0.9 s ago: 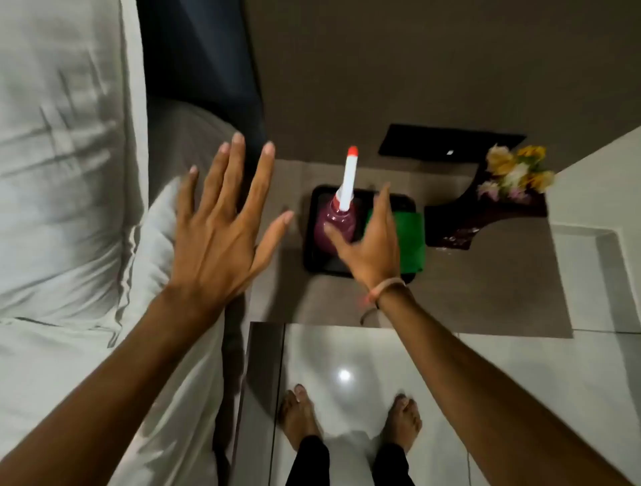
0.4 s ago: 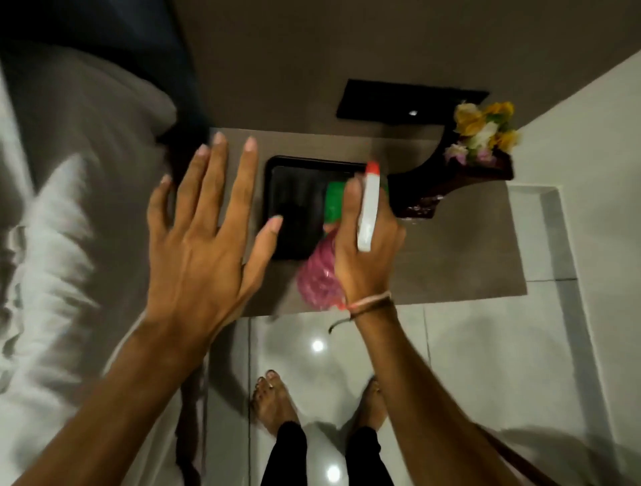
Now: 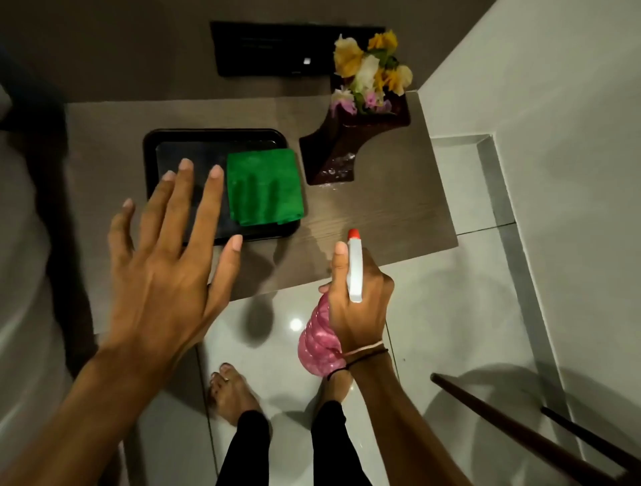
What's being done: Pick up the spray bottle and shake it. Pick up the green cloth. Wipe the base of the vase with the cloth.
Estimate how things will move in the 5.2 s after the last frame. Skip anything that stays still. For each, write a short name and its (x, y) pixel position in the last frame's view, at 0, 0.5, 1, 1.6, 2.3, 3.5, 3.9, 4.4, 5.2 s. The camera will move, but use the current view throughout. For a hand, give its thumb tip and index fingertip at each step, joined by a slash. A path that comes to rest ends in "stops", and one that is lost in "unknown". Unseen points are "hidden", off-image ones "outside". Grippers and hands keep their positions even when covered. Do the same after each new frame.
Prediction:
pink spray bottle: (333, 321) (280, 253) (135, 158) (167, 154) stops
green cloth: (265, 186) (265, 186) (265, 186) (265, 186) (302, 222) (398, 246) (383, 140) (330, 161) (347, 138)
dark red vase with flowers: (349, 130) (349, 130) (349, 130) (349, 130) (349, 130) (340, 126) (340, 108) (342, 104) (346, 98)
left hand: (227, 232)/(198, 173) (148, 223)/(98, 156) (33, 212)/outside (269, 218)/(245, 187) (284, 224)/(285, 211) (375, 118)/(342, 35) (390, 67)/(351, 26) unknown
right hand: (350, 241)/(336, 255) (279, 186)/(282, 185) (86, 69)/(117, 85) (307, 210)/(314, 196) (328, 211)/(307, 210) (396, 242)/(393, 224) (367, 168)/(409, 129) (312, 184)/(325, 140) (317, 151)/(358, 126)

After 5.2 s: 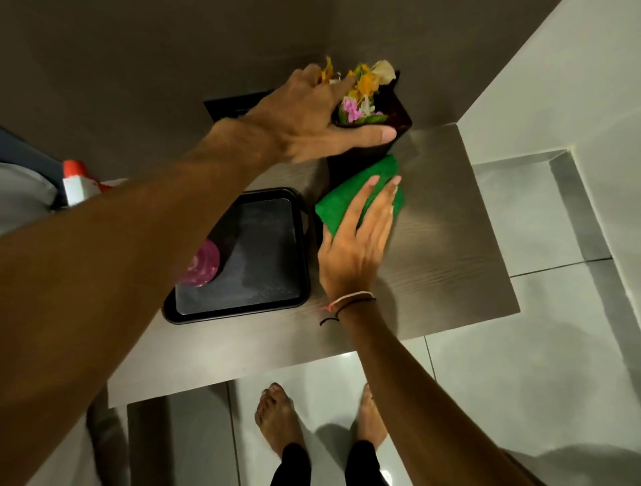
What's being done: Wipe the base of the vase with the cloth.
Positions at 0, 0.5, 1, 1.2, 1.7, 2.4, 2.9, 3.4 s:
green cloth: (361, 200) (339, 266) (380, 255) (366, 262) (356, 275) (357, 280) (350, 263) (405, 311)
dark red vase with flowers: (359, 155) (356, 169) (356, 173) (356, 176) (353, 172) (357, 175) (359, 164) (376, 183)
left hand: (389, 133)/(356, 86) (393, 137)/(347, 79) (390, 144)/(346, 84) (387, 147)/(347, 84) (385, 140)/(342, 78) (387, 150)/(349, 82) (388, 144)/(352, 72) (410, 197)/(378, 88)
right hand: (328, 214)/(374, 185) (320, 286)/(317, 242) (370, 275)/(404, 241) (338, 277)/(377, 244) (340, 291)/(354, 256) (342, 306)/(338, 264) (342, 289)/(319, 252) (412, 306)/(409, 282)

